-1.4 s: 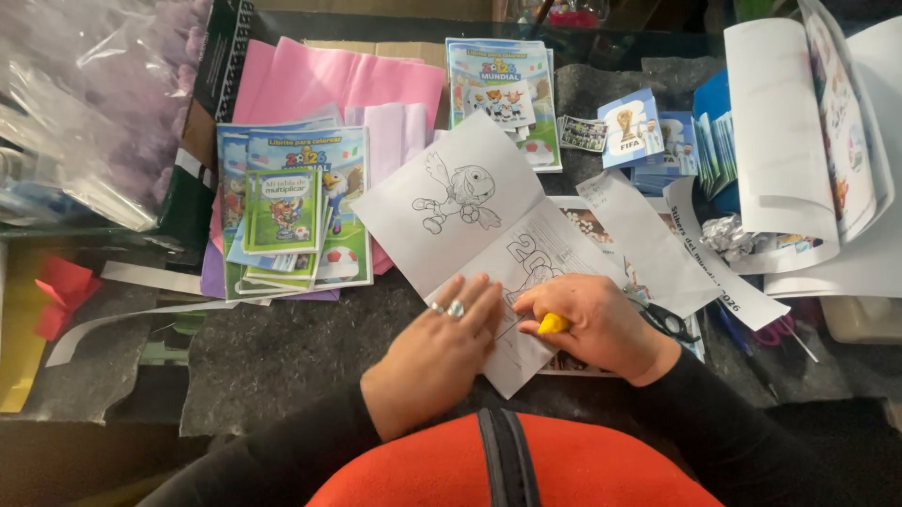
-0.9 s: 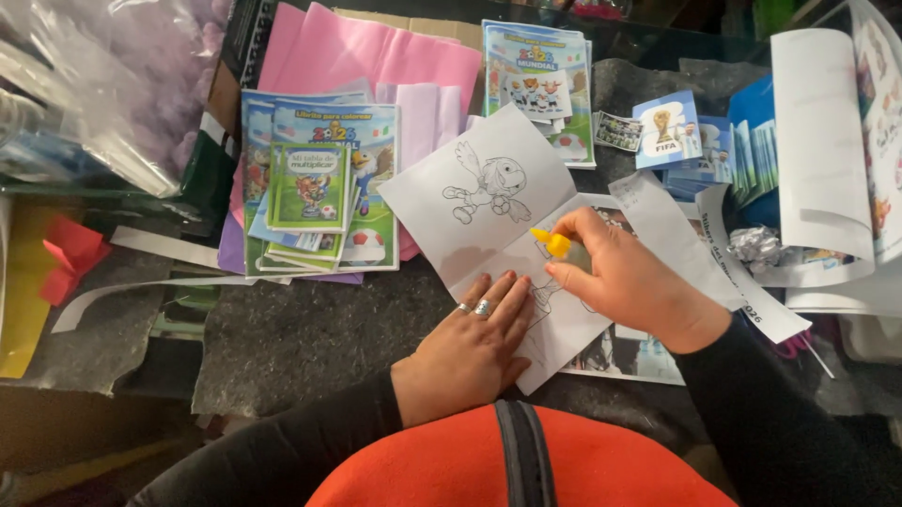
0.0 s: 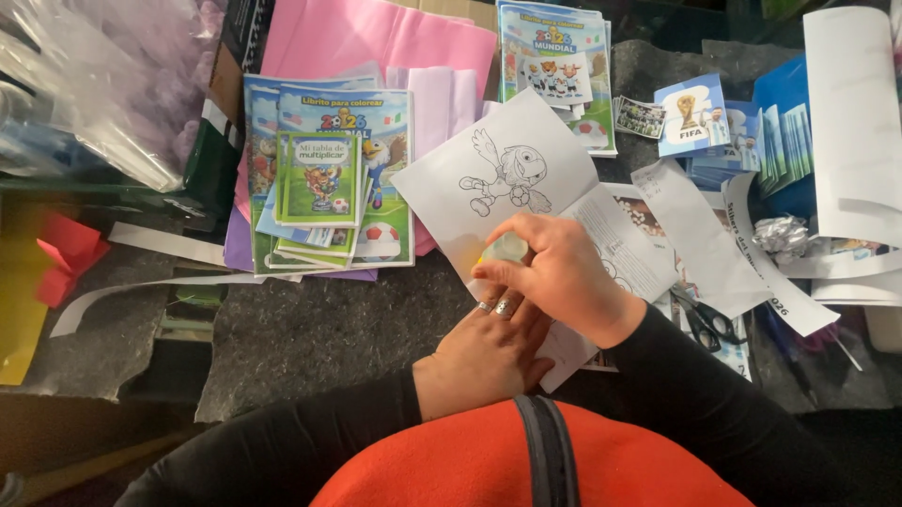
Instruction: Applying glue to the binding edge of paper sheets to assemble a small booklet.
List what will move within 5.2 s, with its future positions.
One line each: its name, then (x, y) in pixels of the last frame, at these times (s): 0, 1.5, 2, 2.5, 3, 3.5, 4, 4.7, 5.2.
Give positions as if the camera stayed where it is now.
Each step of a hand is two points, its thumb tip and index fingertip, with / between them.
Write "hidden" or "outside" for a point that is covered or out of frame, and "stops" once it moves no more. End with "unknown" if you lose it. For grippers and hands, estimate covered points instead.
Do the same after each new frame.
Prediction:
small glue bottle with yellow nozzle: (503, 253) (620, 170) (612, 176) (522, 237) (484, 258) (553, 210) (613, 169) (701, 163) (686, 168)
left hand: (546, 367)/(544, 299) (547, 375)/(548, 301) (549, 375)/(549, 302) (546, 372)/(545, 298) (541, 368)/(538, 311) (540, 373)/(543, 296) (543, 375)/(544, 301) (545, 374)/(547, 297) (578, 385)/(544, 305)
right hand: (477, 267)/(491, 246) (587, 172)/(632, 175) (578, 180)/(626, 181) (490, 244)/(537, 243) (452, 267)/(498, 264) (520, 216)/(567, 210) (583, 174)/(627, 175) (734, 158)/(716, 167) (712, 160)/(700, 153)

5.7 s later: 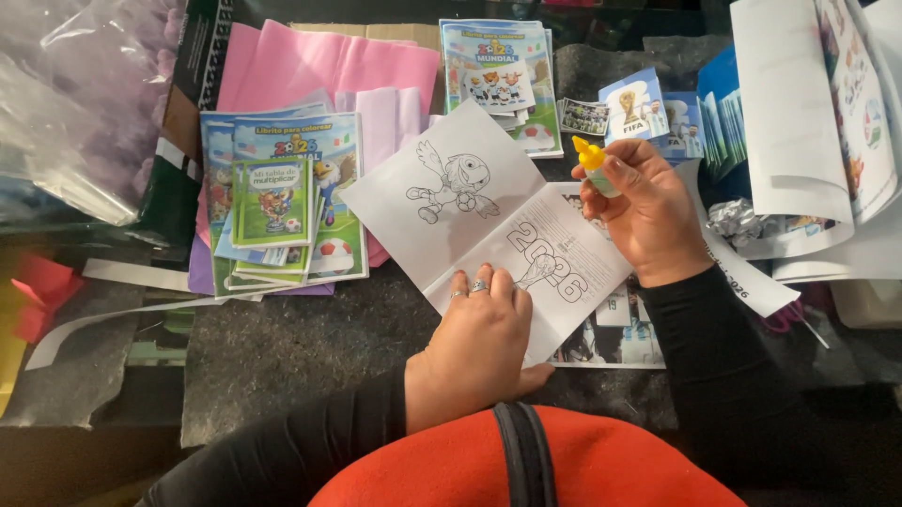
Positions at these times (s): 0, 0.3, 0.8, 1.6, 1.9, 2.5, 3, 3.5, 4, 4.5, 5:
small glue bottle with yellow nozzle: (596, 166) (604, 162) (651, 145) (614, 211) (618, 211) (602, 215) (600, 216) (602, 215) (641, 202) (622, 214) (626, 212)
left hand: (542, 374)/(505, 305) (535, 356)/(503, 325) (515, 304)/(505, 311) (549, 365)/(513, 303) (568, 364)/(509, 297) (593, 313)/(514, 290) (575, 294)/(502, 304) (567, 287)/(508, 291) (564, 296)/(505, 304) (572, 358)/(516, 296) (573, 354)/(514, 294)
right hand: (614, 158)/(606, 153) (624, 154)/(614, 148) (650, 153)/(645, 130) (594, 229)/(612, 209) (599, 231)/(615, 207) (570, 245)/(577, 242) (568, 247)/(576, 245) (569, 245)/(580, 244) (604, 225)/(620, 222) (596, 236)/(614, 213) (595, 235)/(616, 212)

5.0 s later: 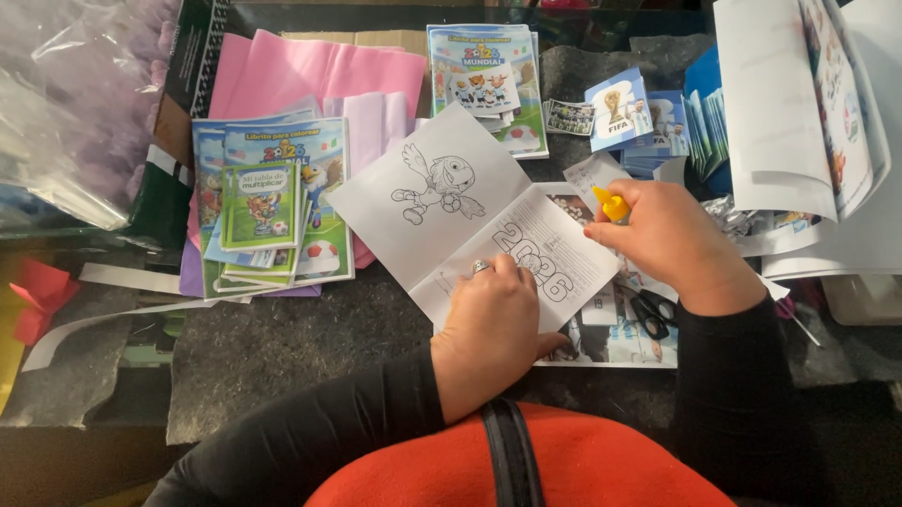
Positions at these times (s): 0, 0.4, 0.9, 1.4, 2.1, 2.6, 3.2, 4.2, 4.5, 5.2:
small glue bottle with yellow nozzle: (616, 208) (601, 211) (581, 230) (568, 226) (570, 230) (571, 229) (567, 236) (570, 237) (566, 235) (685, 177)
open booklet of coloring sheets: (472, 238) (469, 238) (471, 237) (468, 234) (471, 234) (471, 234) (470, 234) (469, 234) (470, 228) (499, 231)
left hand: (562, 350)/(504, 291) (579, 318)/(507, 289) (504, 285)/(497, 292) (522, 256)/(486, 278) (528, 259)/(482, 279) (526, 261)/(481, 280) (527, 263)/(484, 278) (529, 265)/(495, 259) (524, 265)/(500, 259) (501, 248)/(489, 255)
right hand: (585, 231)/(606, 208) (567, 238)/(575, 240) (559, 264)/(566, 257) (536, 264)/(553, 255) (540, 273)/(552, 257) (541, 271)/(563, 256) (533, 279)/(567, 257) (540, 275)/(560, 259) (536, 275)/(557, 262) (647, 184)/(657, 189)

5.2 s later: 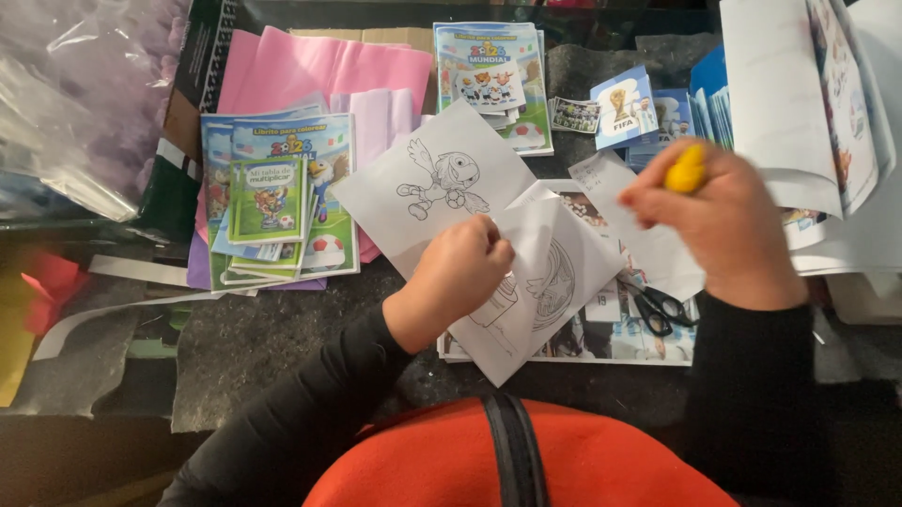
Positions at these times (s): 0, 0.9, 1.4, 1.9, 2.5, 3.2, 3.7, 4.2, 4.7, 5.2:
small glue bottle with yellow nozzle: (685, 175) (574, 252) (574, 252) (576, 252) (572, 250) (570, 249) (566, 252) (583, 200) (575, 195) (575, 184)
open booklet of coloring sheets: (502, 228) (495, 246) (486, 236) (479, 238) stops
left hand: (504, 245)/(492, 252) (485, 199)/(480, 244) (495, 298)/(473, 279) (422, 190)/(399, 164) (471, 298)/(474, 250) (476, 347)/(456, 273) (497, 355)/(510, 291) (518, 393)/(511, 289) stops
right hand: (648, 182)/(657, 186) (552, 286)/(536, 264) (557, 285)/(555, 274) (568, 287)/(564, 278) (563, 282)/(564, 277) (561, 280)/(562, 277) (557, 281)/(559, 277) (550, 218)/(553, 214) (547, 213)/(552, 198) (553, 202)/(566, 174)

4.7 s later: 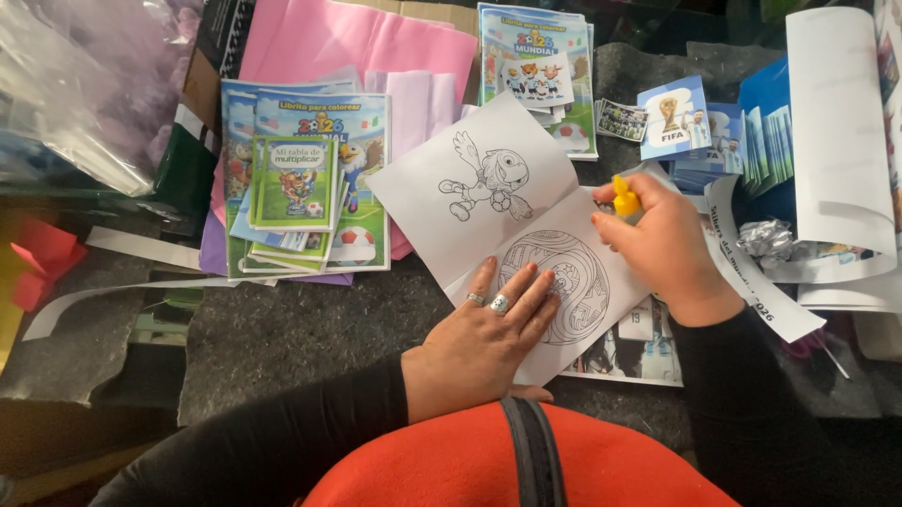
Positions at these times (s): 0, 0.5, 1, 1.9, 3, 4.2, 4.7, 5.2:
small glue bottle with yellow nozzle: (627, 206) (630, 194) (611, 166) (590, 170) (520, 223) (569, 186) (490, 246) (468, 265)
open booklet of coloring sheets: (512, 239) (515, 240) (513, 240) (512, 240) (495, 234) (507, 240) (497, 222) (514, 220)
left hand: (548, 406)/(547, 297) (550, 408)/(551, 298) (549, 408)/(549, 297) (548, 408)/(549, 297) (545, 403)/(549, 301) (548, 406)/(549, 296) (546, 401)/(545, 305) (535, 395)/(542, 330)
right hand: (594, 220)/(600, 205) (604, 210)/(620, 182) (587, 175)/(603, 161) (560, 183)/(589, 164) (491, 231)/(515, 220) (542, 188)/(582, 187) (464, 250)/(491, 242) (443, 273)/(472, 262)

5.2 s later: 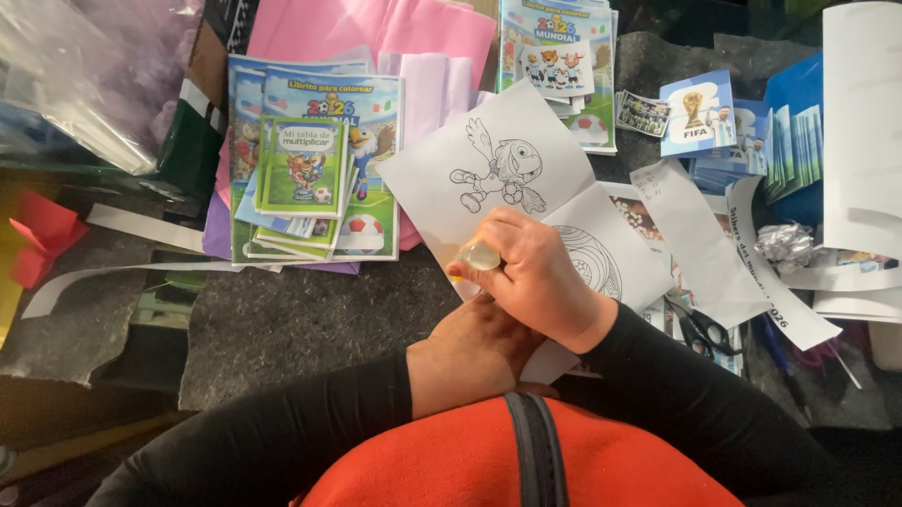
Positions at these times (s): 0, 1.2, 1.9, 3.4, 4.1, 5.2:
small glue bottle with yellow nozzle: (478, 259) (603, 173) (606, 170) (524, 224) (538, 209) (685, 166)
open booklet of coloring sheets: (524, 215) (520, 237) (519, 238) (509, 232) (514, 237) (536, 231)
left hand: (539, 393)/(548, 328) (554, 410)/(557, 296) (554, 411)/(556, 296) (550, 405)/(559, 295) (549, 404)/(557, 296) (587, 372)/(563, 307)
right hand: (452, 266)/(482, 256) (576, 175)/(612, 174) (579, 174)/(613, 171) (497, 227)/(537, 227) (546, 195)/(541, 207) (712, 148)/(689, 155)

